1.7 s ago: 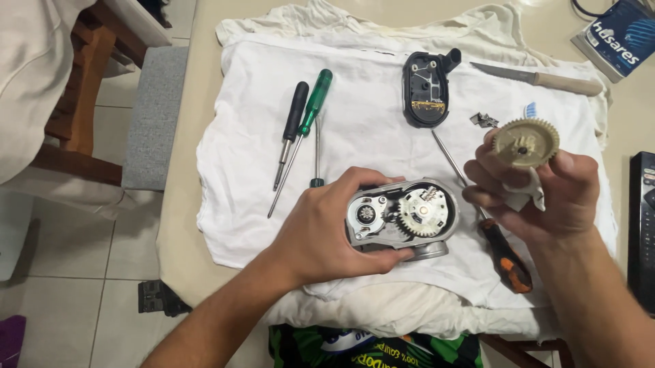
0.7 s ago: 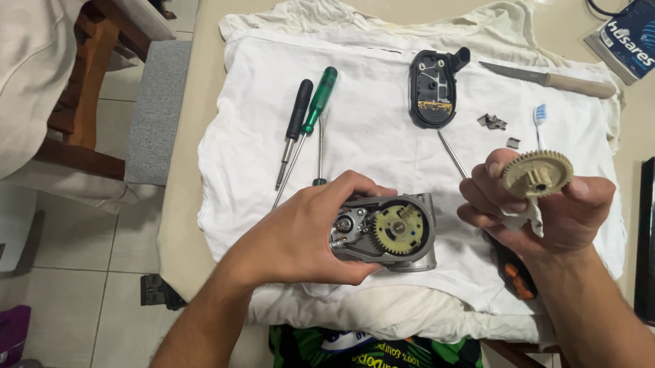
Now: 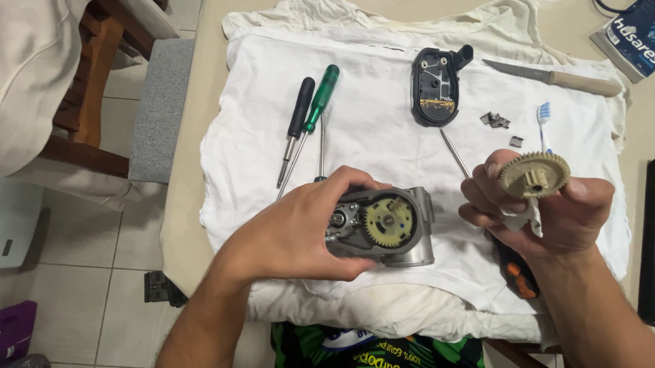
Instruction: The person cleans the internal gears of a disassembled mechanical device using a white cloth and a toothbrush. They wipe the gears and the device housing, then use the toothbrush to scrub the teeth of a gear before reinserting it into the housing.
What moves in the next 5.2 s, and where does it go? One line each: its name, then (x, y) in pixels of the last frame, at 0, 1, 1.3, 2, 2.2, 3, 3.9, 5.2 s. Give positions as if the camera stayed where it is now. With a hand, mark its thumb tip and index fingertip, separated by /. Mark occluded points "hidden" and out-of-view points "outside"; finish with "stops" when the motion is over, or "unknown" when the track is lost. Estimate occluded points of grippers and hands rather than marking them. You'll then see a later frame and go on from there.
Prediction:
metal gear housing: (380, 226) (410, 183) (408, 179) (463, 161) stops
beige plastic gear: (534, 176) (573, 173) (574, 178) (579, 190) (569, 199) (572, 203) (553, 236) (541, 220)
small white wiping cloth: (524, 216) (557, 219) (560, 223) (579, 237) (571, 243) (651, 220) hidden (586, 256)
left hand: (369, 271)/(381, 192) (412, 226)/(394, 153) (411, 225)/(387, 148) (535, 236)/(597, 161) (554, 233)/(601, 164) (560, 245)/(584, 168) (539, 262)/(577, 206) (554, 243)/(571, 186)
right hand: (571, 190)/(498, 180) (614, 190)/(530, 173) (615, 197)/(531, 175) (630, 192)/(546, 211) (610, 192)/(508, 208) (596, 217)/(620, 182) outside/(577, 226) (547, 250)/(580, 220)

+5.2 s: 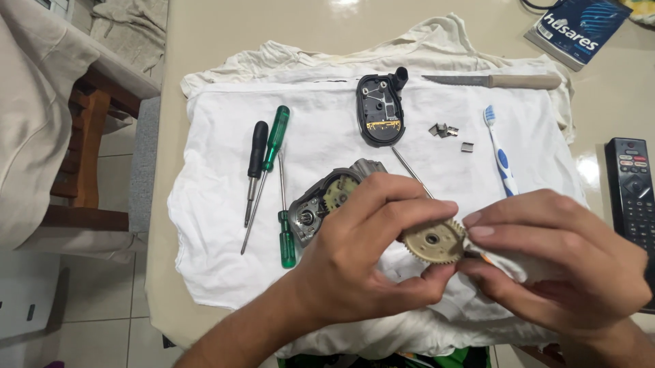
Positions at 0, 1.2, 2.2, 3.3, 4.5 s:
beige plastic gear: (433, 238) (444, 246) (432, 205) (442, 219) (445, 222)
small white wiping cloth: (496, 262) (562, 254) hidden hidden hidden
blue and white toothbrush: (499, 153) (499, 153) (540, 154) (514, 201) (520, 210)
left hand: (452, 257)/(446, 205) (466, 275)/(454, 212) (439, 235)/(427, 174) (450, 237)/(444, 192) (459, 247)/(445, 192)
right hand: (467, 260)/(485, 229) (526, 233)/(527, 215) (564, 171)/(539, 164) (565, 183)/(535, 177) (561, 186)/(530, 185)

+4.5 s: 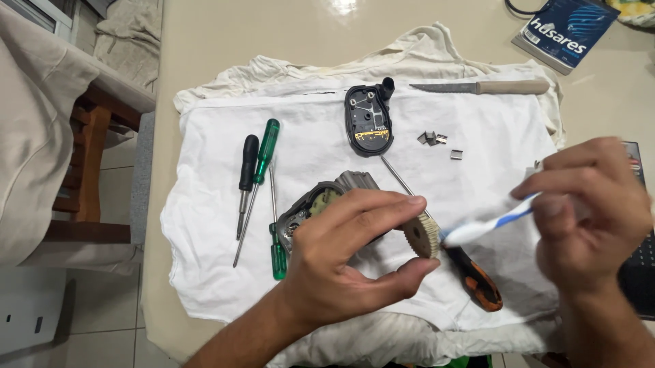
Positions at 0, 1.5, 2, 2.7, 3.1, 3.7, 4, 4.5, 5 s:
beige plastic gear: (422, 234) (427, 242) (424, 231) (416, 229) (413, 228) (406, 220) (408, 225) (404, 221) (437, 242)
blue and white toothbrush: (501, 219) (490, 222) (520, 211) (495, 224) (512, 232) (504, 225) (462, 235) (484, 207) (486, 266)
left hand: (437, 259)/(420, 205) (438, 264)/(424, 212) (435, 259)/(417, 199) (426, 256)/(407, 197) (425, 259)/(406, 196) (414, 250)/(398, 192) (415, 258)/(402, 194) (415, 257)/(402, 192) (451, 281)/(435, 209)
right hand: (540, 195)/(514, 192) (527, 193)/(500, 194) (554, 190)/(528, 186) (533, 197)/(515, 189) (544, 206)/(522, 193) (523, 208)/(493, 198) (474, 235)/(455, 220) (493, 213)/(473, 209) (434, 261)/(444, 222)

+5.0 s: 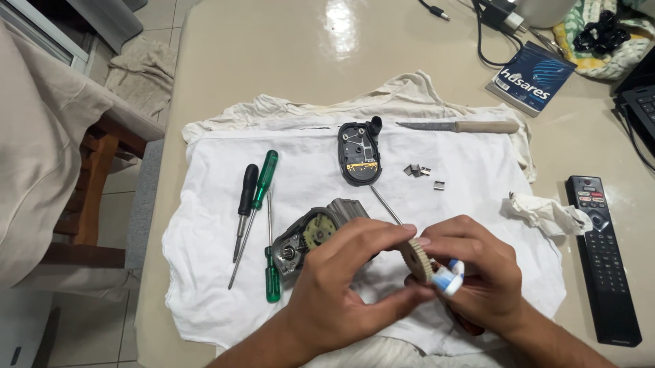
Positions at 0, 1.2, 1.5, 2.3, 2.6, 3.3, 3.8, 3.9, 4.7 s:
beige plastic gear: (417, 262) (403, 245) (403, 252) (411, 258) (415, 261) (419, 268) (419, 268) (418, 266) (412, 261)
blue and white toothbrush: (451, 278) (462, 209) (449, 222) (465, 219) (462, 226) (453, 233) (456, 232) (458, 229) (461, 237)
left hand: (427, 296)/(411, 231) (407, 271)/(394, 215) (410, 277)/(393, 223) (413, 280)/(403, 230) (413, 282)/(407, 235) (416, 285)/(412, 241) (416, 284)/(414, 241) (416, 284)/(413, 240) (412, 281)/(406, 232)
right hand: (416, 281)/(425, 245) (479, 205)/(460, 203) (465, 216)/(442, 217) (475, 215)/(451, 214) (478, 216)/(452, 215) (471, 218)/(445, 219) (476, 219)/(448, 219) (476, 217)/(449, 216) (480, 223)/(453, 220)

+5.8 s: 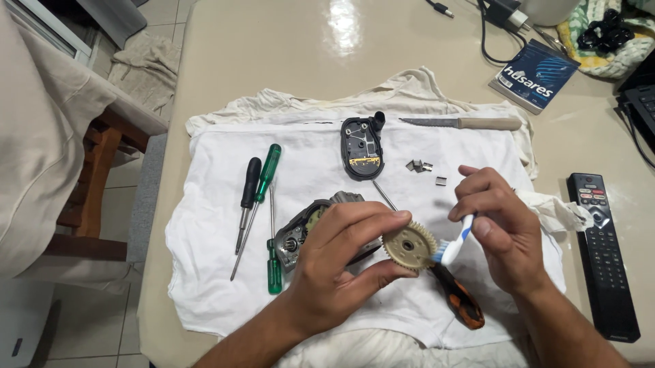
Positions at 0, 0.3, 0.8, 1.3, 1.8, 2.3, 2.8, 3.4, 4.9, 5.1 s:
beige plastic gear: (409, 245) (409, 246) (414, 246) (411, 251) (405, 245) (406, 244) (402, 245) (400, 250) (415, 247) (423, 246)
blue and white toothbrush: (462, 236) (464, 236) (451, 256) (454, 255) (461, 242) (452, 248) (450, 249) (455, 252) (529, 254) (539, 230)
left hand: (411, 266)/(403, 216) (414, 270)/(401, 218) (412, 268)/(405, 217) (415, 271)/(399, 219) (416, 271)/(391, 215) (413, 271)/(390, 214) (413, 272)/(387, 218) (414, 281)/(380, 224) (435, 273)/(395, 230) (435, 275)/(404, 226)
right hand: (477, 223)/(454, 221) (478, 224)/(456, 220) (466, 240)/(445, 232) (469, 237)/(446, 230) (474, 231)/(453, 222) (467, 236)/(447, 225) (464, 237)/(446, 228) (468, 238)/(450, 229) (439, 249)/(430, 245) (445, 244)/(435, 245)

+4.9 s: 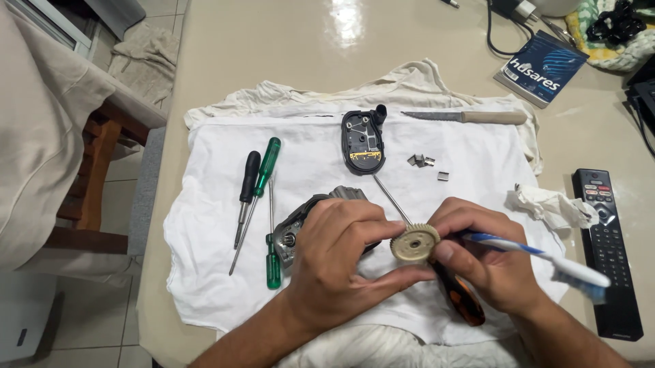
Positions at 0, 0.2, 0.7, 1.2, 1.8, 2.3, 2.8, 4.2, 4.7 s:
blue and white toothbrush: (532, 251) (543, 227) (468, 249) (456, 248) (460, 245) (475, 235) (462, 245) (460, 242) (506, 209)
left hand: (436, 271)/(396, 226) (436, 273)/(405, 223) (431, 281)/(404, 223) (415, 263)/(400, 221) (418, 261)/(401, 222) (420, 259)/(405, 227) (415, 261)/(412, 234) stops
right hand: (440, 246)/(431, 242) (447, 241)/(436, 242) (452, 253)/(429, 232) (478, 232)/(465, 223) (482, 235)/(474, 219) (495, 224)/(488, 212) (490, 230)/(482, 215) (489, 225)/(483, 216) (525, 197)/(522, 196)

